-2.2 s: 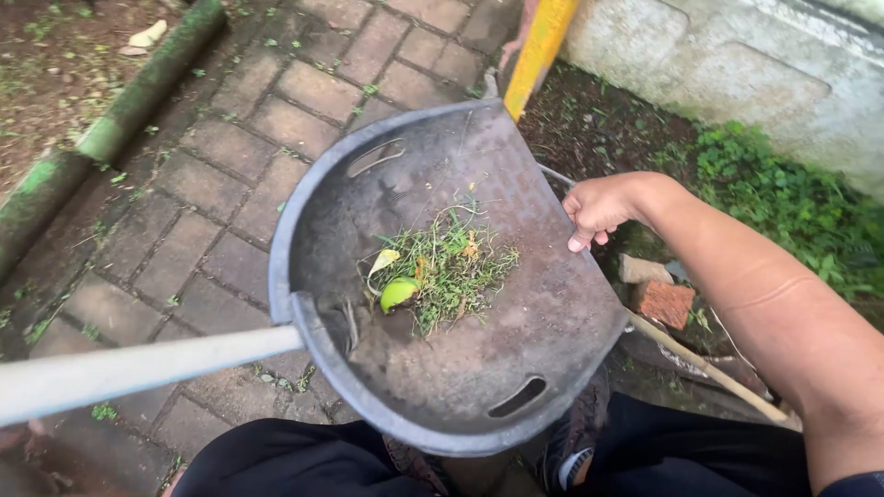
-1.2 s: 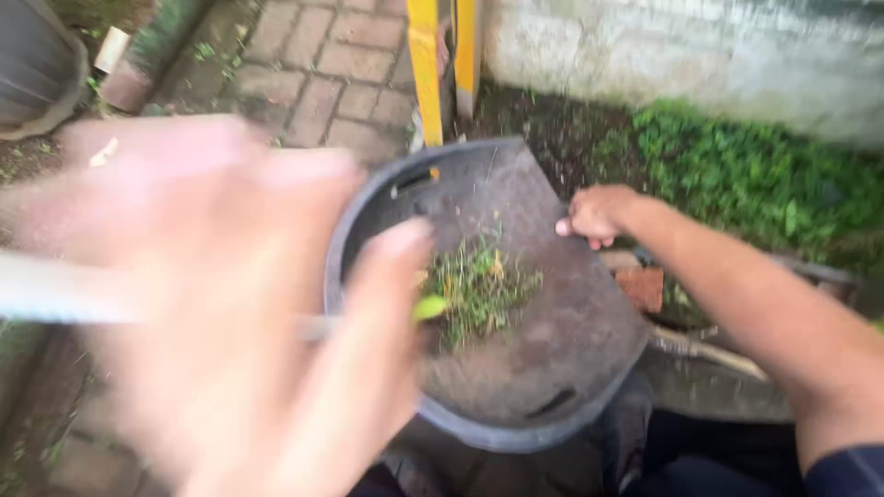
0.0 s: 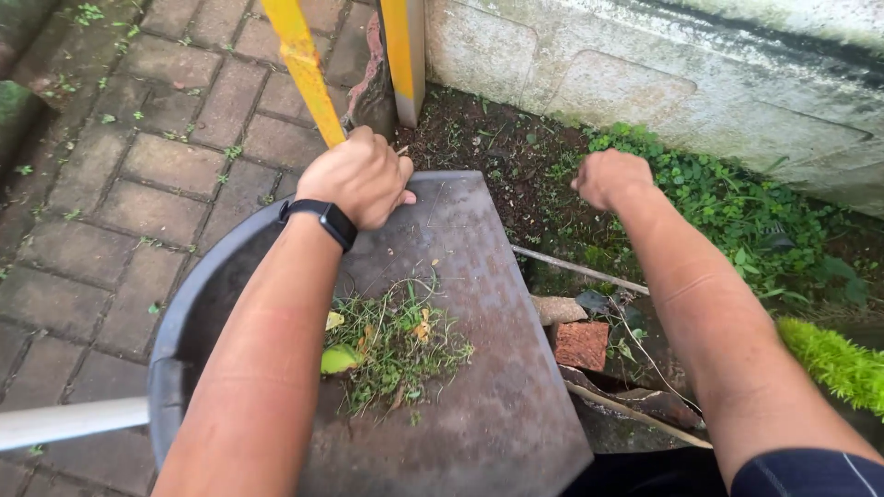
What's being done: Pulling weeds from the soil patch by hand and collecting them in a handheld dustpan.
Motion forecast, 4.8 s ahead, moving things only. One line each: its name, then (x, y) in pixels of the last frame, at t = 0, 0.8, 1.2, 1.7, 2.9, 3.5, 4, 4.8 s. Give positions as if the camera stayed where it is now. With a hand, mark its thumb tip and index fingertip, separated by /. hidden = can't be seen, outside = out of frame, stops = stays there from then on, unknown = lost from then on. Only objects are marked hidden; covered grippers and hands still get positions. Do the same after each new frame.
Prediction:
gray long-handled dustpan: (394, 338) (391, 324) (389, 335) (383, 355) (365, 339) (376, 337) (373, 340) (381, 325)
small green weed tuft: hidden (550, 123) (554, 101) (468, 257) hidden hidden hidden hidden
left hand: (415, 197)/(378, 175) (405, 195)/(370, 176) (402, 192)/(363, 178) (402, 198)/(361, 173) (398, 200)/(355, 183) stops
right hand: (571, 187)/(580, 186) (554, 114)/(562, 128) (568, 115)/(565, 123) (480, 238)/(478, 218) (559, 174)/(567, 163) (557, 168)/(559, 167) (555, 174)/(560, 175) (537, 141)/(552, 133)

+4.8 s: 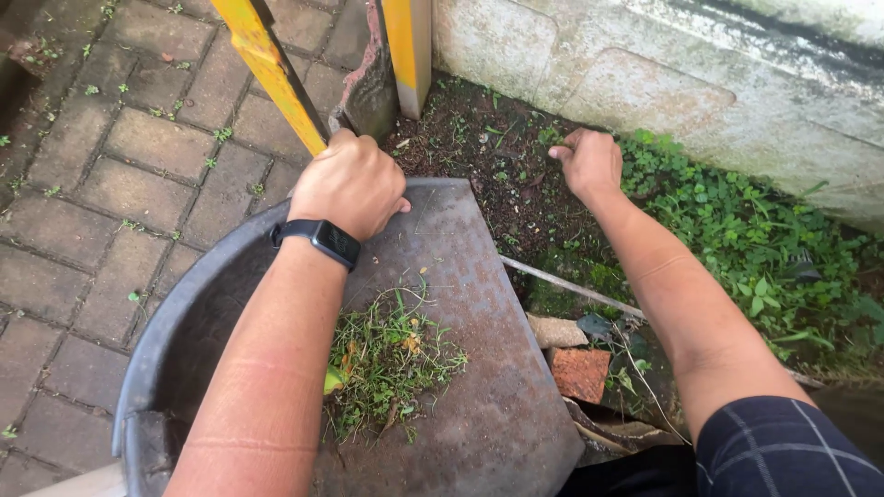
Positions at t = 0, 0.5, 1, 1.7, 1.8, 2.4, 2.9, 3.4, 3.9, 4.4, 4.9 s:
gray long-handled dustpan: (373, 352) (374, 354) (380, 377) (364, 356) (365, 351) (361, 355) (360, 358) (360, 351) (358, 349) (351, 345) (354, 355)
leafy green weed sprigs: (555, 139) (550, 137) (414, 338) hidden hidden hidden hidden hidden hidden hidden hidden
left hand: (401, 213)/(358, 195) (400, 210)/(364, 195) (402, 216)/(363, 195) (398, 213)/(363, 201) (399, 213)/(363, 201) (395, 213)/(357, 197) (397, 215)/(360, 198) (397, 213)/(361, 203) (395, 213)/(360, 204) (391, 208)/(357, 200) (400, 186)/(365, 167)
right hand: (552, 151)/(568, 143) (558, 145)/(558, 140) (450, 327)/(424, 283) (544, 146)/(566, 139) (541, 140)/(563, 136) (542, 150)/(553, 140) (550, 125)/(547, 130) (529, 135)/(517, 126) (472, 124)/(468, 121) (495, 106)/(482, 86) unknown

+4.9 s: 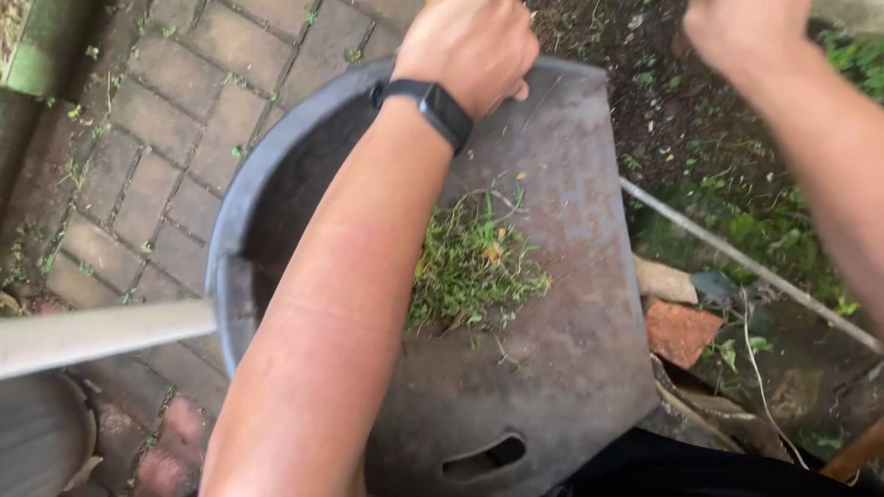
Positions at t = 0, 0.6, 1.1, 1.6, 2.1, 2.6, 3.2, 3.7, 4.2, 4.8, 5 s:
gray long-handled dustpan: (435, 269) (416, 279) (419, 280) (427, 283) (436, 281) (433, 289) (434, 279) (433, 282) (441, 281) (427, 282) (427, 283)
left hand: (516, 90)/(481, 60) (513, 105)/(481, 51) (510, 121)/(438, 61) (512, 119)/(445, 63) (498, 125)/(446, 58) (503, 122)/(461, 64) (497, 118)/(446, 56) stops

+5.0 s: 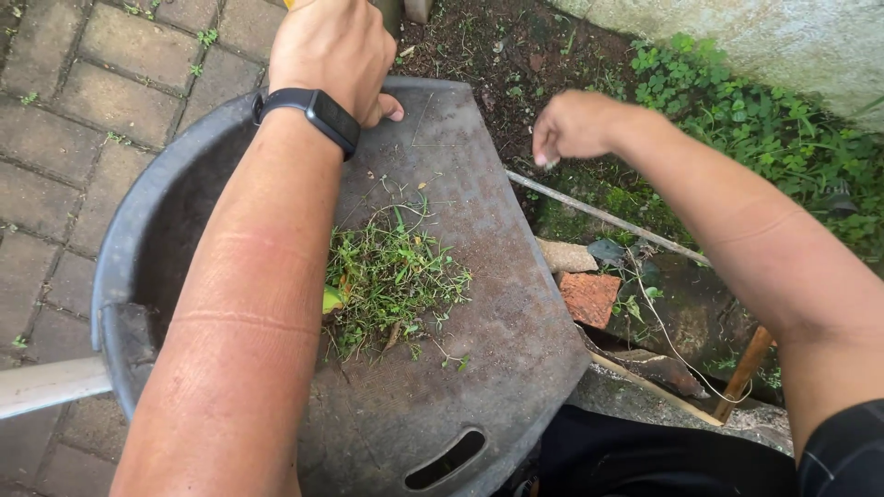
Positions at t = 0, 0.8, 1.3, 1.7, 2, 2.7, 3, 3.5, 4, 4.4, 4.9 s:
gray long-handled dustpan: (352, 287) (348, 283) (350, 266) (362, 276) (347, 282) (352, 274) (357, 283) (347, 285) stops
left hand: (392, 118)/(332, 61) (386, 122)/(329, 60) (387, 122)/(325, 64) (396, 119)/(340, 44) (390, 120)/(329, 47) (390, 122)/(326, 59) (392, 120)/(335, 55) (391, 121)/(323, 67) (390, 121)/(330, 62) stops
right hand: (537, 155)/(534, 154) (501, 184)/(475, 164) (597, 55)/(599, 51) (583, 44)/(573, 48) (625, 51)/(617, 51) (616, 83)/(615, 86) (613, 51)/(612, 53) (531, 147)/(505, 122) (596, 137)/(587, 136) (624, 114)/(623, 117) (618, 124)/(612, 128)

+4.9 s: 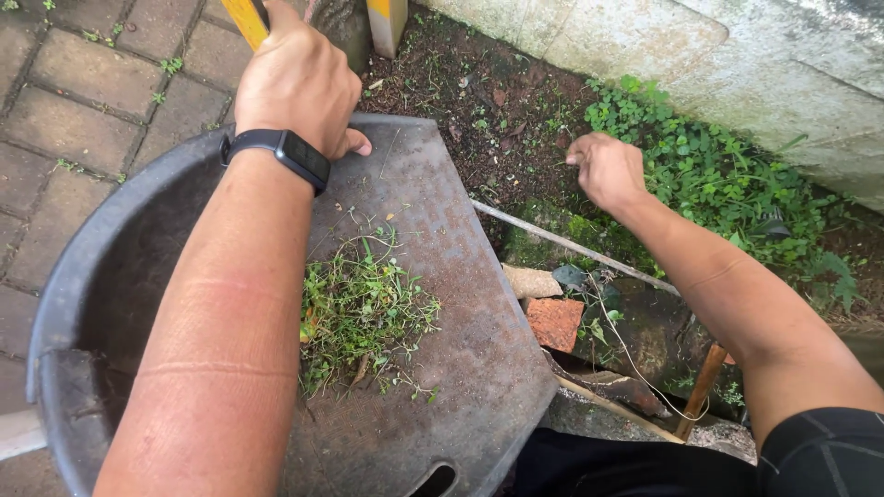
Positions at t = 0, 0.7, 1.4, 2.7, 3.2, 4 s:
gray long-handled dustpan: (315, 315) (318, 316) (324, 299) (311, 313) (325, 315) (328, 314)
right hand: (580, 158)/(574, 161) (472, 196)/(462, 200) (558, 124)/(562, 112) (546, 122)/(542, 117) (540, 145)/(533, 142) (504, 126)/(488, 117)

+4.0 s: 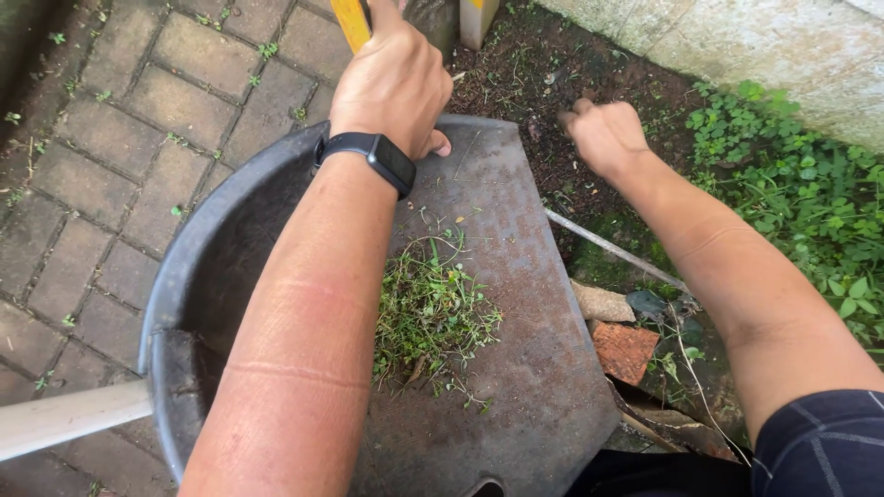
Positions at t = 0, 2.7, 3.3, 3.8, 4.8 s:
gray long-handled dustpan: (389, 315) (375, 295) (371, 303) (384, 304) (414, 307)
dark-leaved vine with long pale stem: (673, 319) (673, 319) (672, 317) (728, 283) (430, 379)
left hand: (437, 152)/(386, 88) (441, 150)/(395, 74) (443, 151)/(408, 70) unknown
right hand: (583, 130)/(566, 118) (697, 366)/(721, 318) (675, 335)/(683, 319) (737, 301)/(742, 291) (592, 115)/(604, 101)

